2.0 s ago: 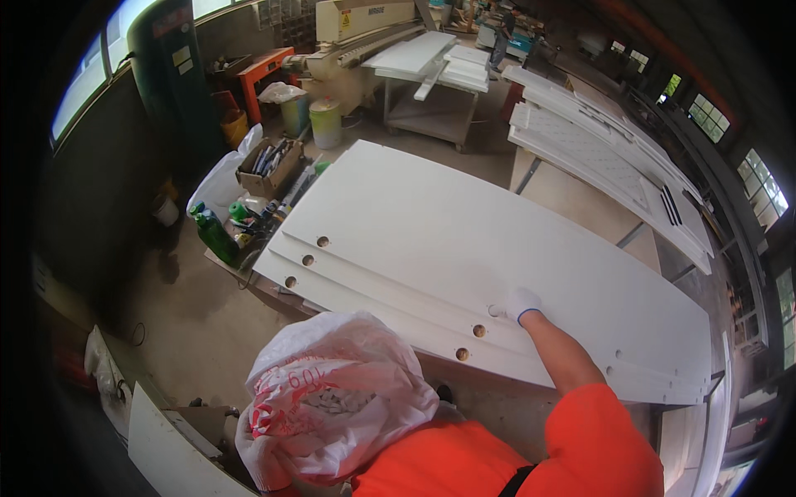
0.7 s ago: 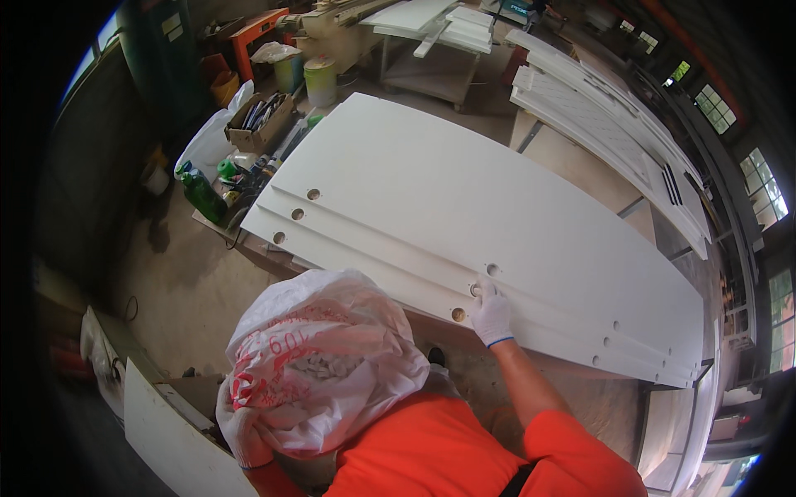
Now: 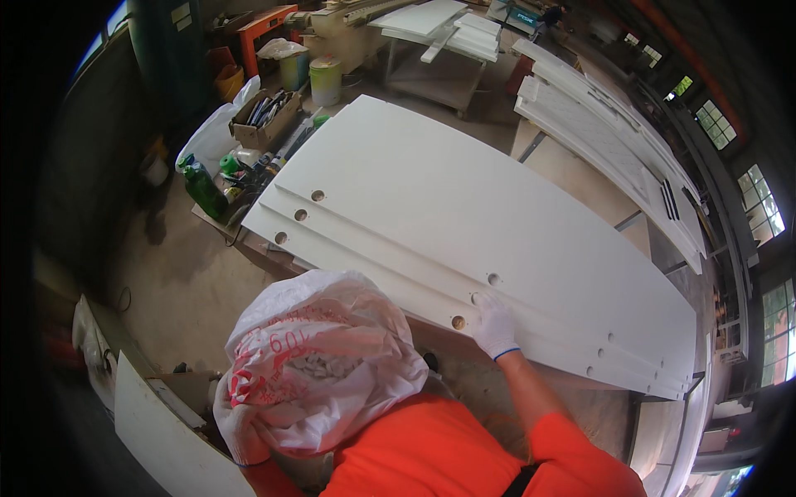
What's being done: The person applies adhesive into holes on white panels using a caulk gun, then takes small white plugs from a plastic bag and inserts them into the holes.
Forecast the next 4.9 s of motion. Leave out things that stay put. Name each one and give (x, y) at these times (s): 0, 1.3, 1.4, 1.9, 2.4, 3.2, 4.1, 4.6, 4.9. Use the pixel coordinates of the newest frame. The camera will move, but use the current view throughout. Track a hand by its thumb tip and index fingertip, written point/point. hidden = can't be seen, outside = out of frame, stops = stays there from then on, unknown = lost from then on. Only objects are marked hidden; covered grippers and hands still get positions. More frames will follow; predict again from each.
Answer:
white plastic bag with red print: (323, 363) (326, 368) (323, 368) (325, 371) (328, 362) (331, 363) (194, 320) (186, 310) (191, 296)
left hand: (251, 403)/(240, 362) (260, 399)/(253, 361) (261, 396)/(254, 359) (262, 403)/(252, 367) (270, 393)/(257, 353) (280, 435)/(255, 393) (165, 347)/(161, 324) (156, 340)/(153, 316) (158, 327)/(157, 302)
right hand: (478, 315)/(477, 294) (466, 328)/(466, 324) (464, 330)/(464, 326) (455, 328)/(455, 325) (412, 348)/(415, 343) (332, 352)/(334, 352) (292, 233)/(298, 231) stops

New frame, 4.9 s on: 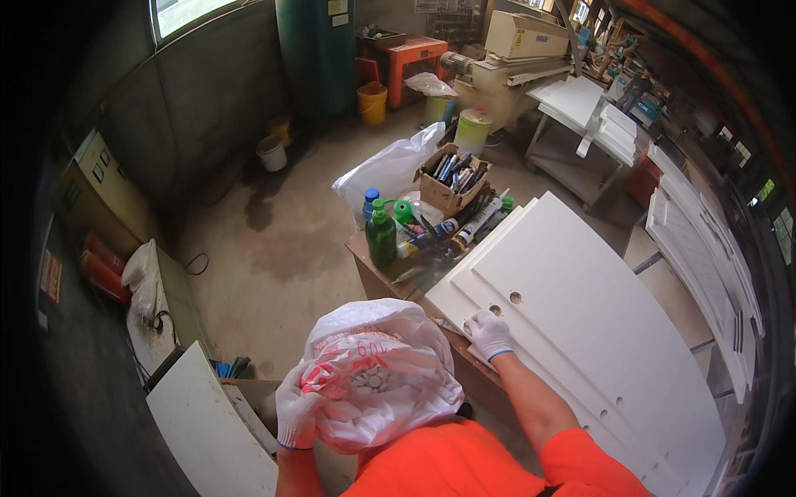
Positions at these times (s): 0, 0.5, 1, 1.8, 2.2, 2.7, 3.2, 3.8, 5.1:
white plastic bag with red print: (379, 373) (390, 375) (388, 374) (377, 379) (373, 375) (404, 378) (413, 371) (417, 371) (363, 388)
left hand: (323, 394)/(319, 361) (324, 390)/(326, 357) (323, 392)/(324, 359) (319, 404)/(316, 369) (318, 399)/(313, 364) (338, 435)/(327, 384) (325, 408)/(325, 363) (322, 406)/(327, 361) (304, 407)/(300, 369)
right hand: (466, 320)/(474, 320) (465, 319)/(473, 320) (463, 321)/(464, 326) (465, 336)/(467, 328) (462, 340)/(466, 332) (364, 389)/(367, 389) (373, 383)/(374, 383) (382, 385)/(382, 385) (487, 308)/(493, 301)

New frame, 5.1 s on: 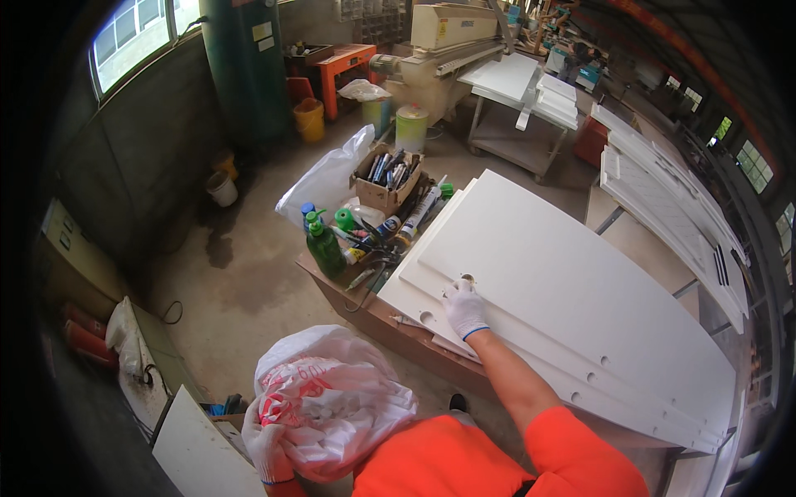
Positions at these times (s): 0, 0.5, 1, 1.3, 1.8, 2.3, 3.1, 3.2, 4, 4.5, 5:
white plastic bag with red print: (330, 400) (346, 388) (348, 380) (346, 374) (346, 366) (360, 379) (343, 389) (345, 389) (352, 370) (376, 384) (419, 404)
left hand: (277, 427)/(268, 393) (284, 420)/(277, 386) (284, 411)/(277, 377) (283, 406)/(277, 372) (284, 399)/(277, 362) (311, 428)/(294, 388) (291, 427)/(278, 389) (291, 428)/(279, 391) (297, 407)/(287, 373) (309, 398)/(309, 366) (382, 421)/(375, 389)
right hand: (443, 298)/(447, 290) (443, 303)/(447, 300) (443, 301)/(445, 302) (446, 305)/(448, 303) (425, 323)/(436, 322) (364, 387)/(367, 385) (466, 278)/(469, 277) (465, 279)/(469, 277) (469, 281)/(492, 259) (450, 334)/(476, 301) (471, 404)/(485, 375)

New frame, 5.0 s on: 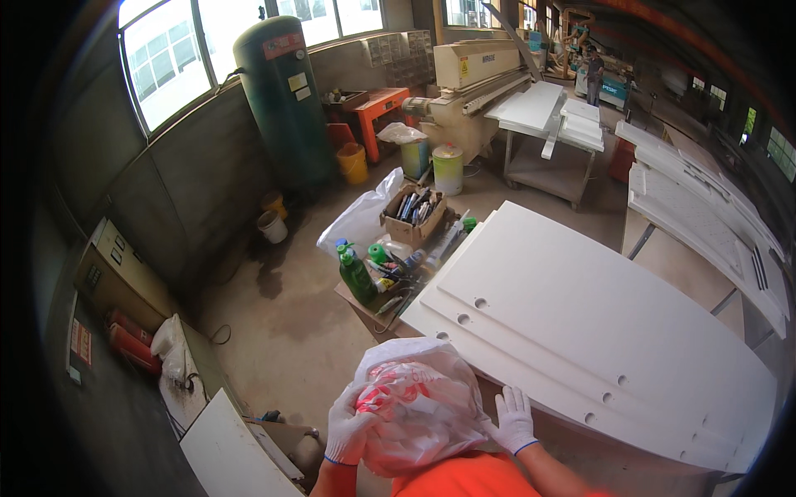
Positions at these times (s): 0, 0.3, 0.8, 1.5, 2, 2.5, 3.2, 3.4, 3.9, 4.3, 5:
white plastic bag with red print: (417, 405) (445, 422) (425, 416) (287, 397) (259, 354) (238, 233) (400, 131) (511, 188) (503, 230) stops
left hand: (380, 414)/(379, 388) (408, 439)/(408, 414) (392, 440)/(389, 413) (240, 411)/(234, 390) (217, 363)/(218, 349) (204, 250)/(206, 243) (287, 185)/(295, 162) (317, 203)/(326, 194) (339, 234)/(336, 239) (346, 218)/(340, 227) (343, 255)/(364, 247)
right hand: (484, 422)/(500, 394) (500, 437)/(514, 422) (483, 428)/(481, 436) (345, 401)/(352, 407) (309, 356)/(318, 360) (279, 260)/(284, 275) (367, 171)/(378, 165) (473, 243)/(489, 240) (470, 298)/(482, 304) (345, 350)/(347, 352) (349, 298)/(366, 323)

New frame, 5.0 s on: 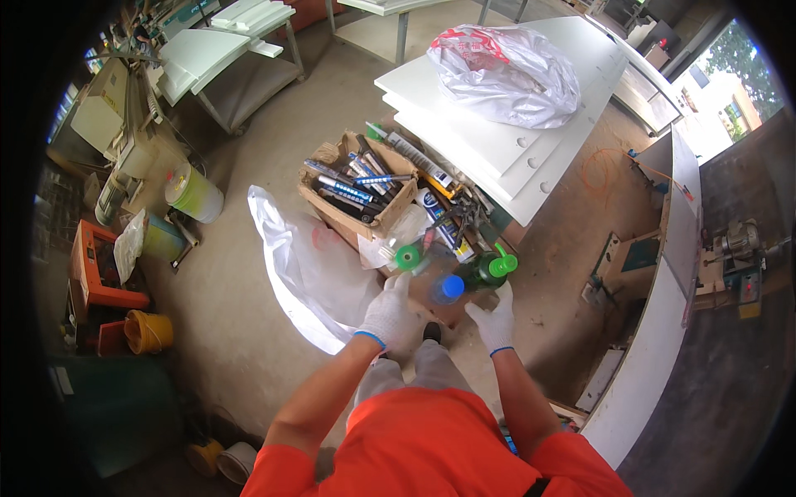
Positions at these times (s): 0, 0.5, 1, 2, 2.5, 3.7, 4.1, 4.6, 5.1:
large white woven sack: (313, 276) (313, 276) (305, 277) (324, 289) (321, 287) (321, 287) (321, 287) (313, 292) (306, 285)
small metal snips: hidden hidden hidden hidden (423, 267) (412, 280) (396, 361) (387, 366) (368, 335)
left hand: (420, 310)/(405, 275) (454, 303)/(444, 278) (369, 339)/(356, 310) (372, 300)/(365, 301) (428, 280)/(425, 276) (406, 299)/(400, 302) (406, 381)/(406, 383) (338, 359)/(344, 356) (307, 303)/(310, 300)
right hand: (468, 307)/(502, 282) (473, 288)/(495, 257) (482, 310)/(504, 275) (489, 327)/(497, 308) (491, 336)/(497, 322) (469, 325)/(471, 315) (404, 361)/(411, 367) (393, 367)/(392, 371) (366, 343)/(374, 347)

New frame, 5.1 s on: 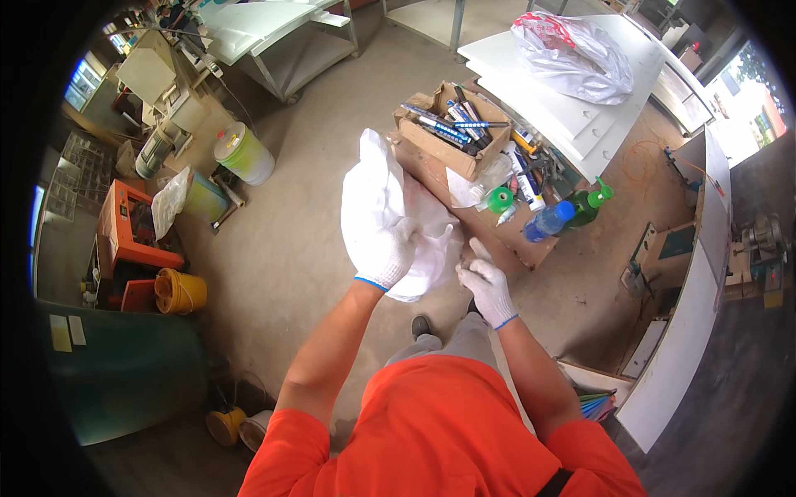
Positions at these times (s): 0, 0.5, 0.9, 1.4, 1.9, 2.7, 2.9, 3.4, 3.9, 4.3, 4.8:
large white woven sack: (396, 217) (402, 213) (404, 217) (400, 231) (404, 237) (431, 219) (431, 212) (420, 208) (415, 207) (418, 203) (421, 215)
small metal snips: (464, 263) (468, 288) (481, 310) (491, 297) (483, 306) (526, 258) stops
left hand: (405, 228)/(408, 225) (416, 257)/(415, 254) (461, 295)/(473, 294) (472, 305)/(479, 308) (478, 318)/(484, 322) (491, 325)/(490, 305) (458, 300)/(466, 281) (437, 249)/(437, 254) (440, 248)/(436, 252) (446, 259)/(451, 253) (450, 314)/(461, 300)
right hand: (460, 272)/(466, 279) (475, 298)/(478, 297) (488, 316)/(485, 314) (492, 295)/(491, 290) (497, 302)/(499, 300) (528, 266)/(530, 256) (529, 265)/(532, 247) (470, 277)/(472, 268) (488, 264)/(488, 262) (469, 263)/(469, 264) (477, 310)/(476, 315)

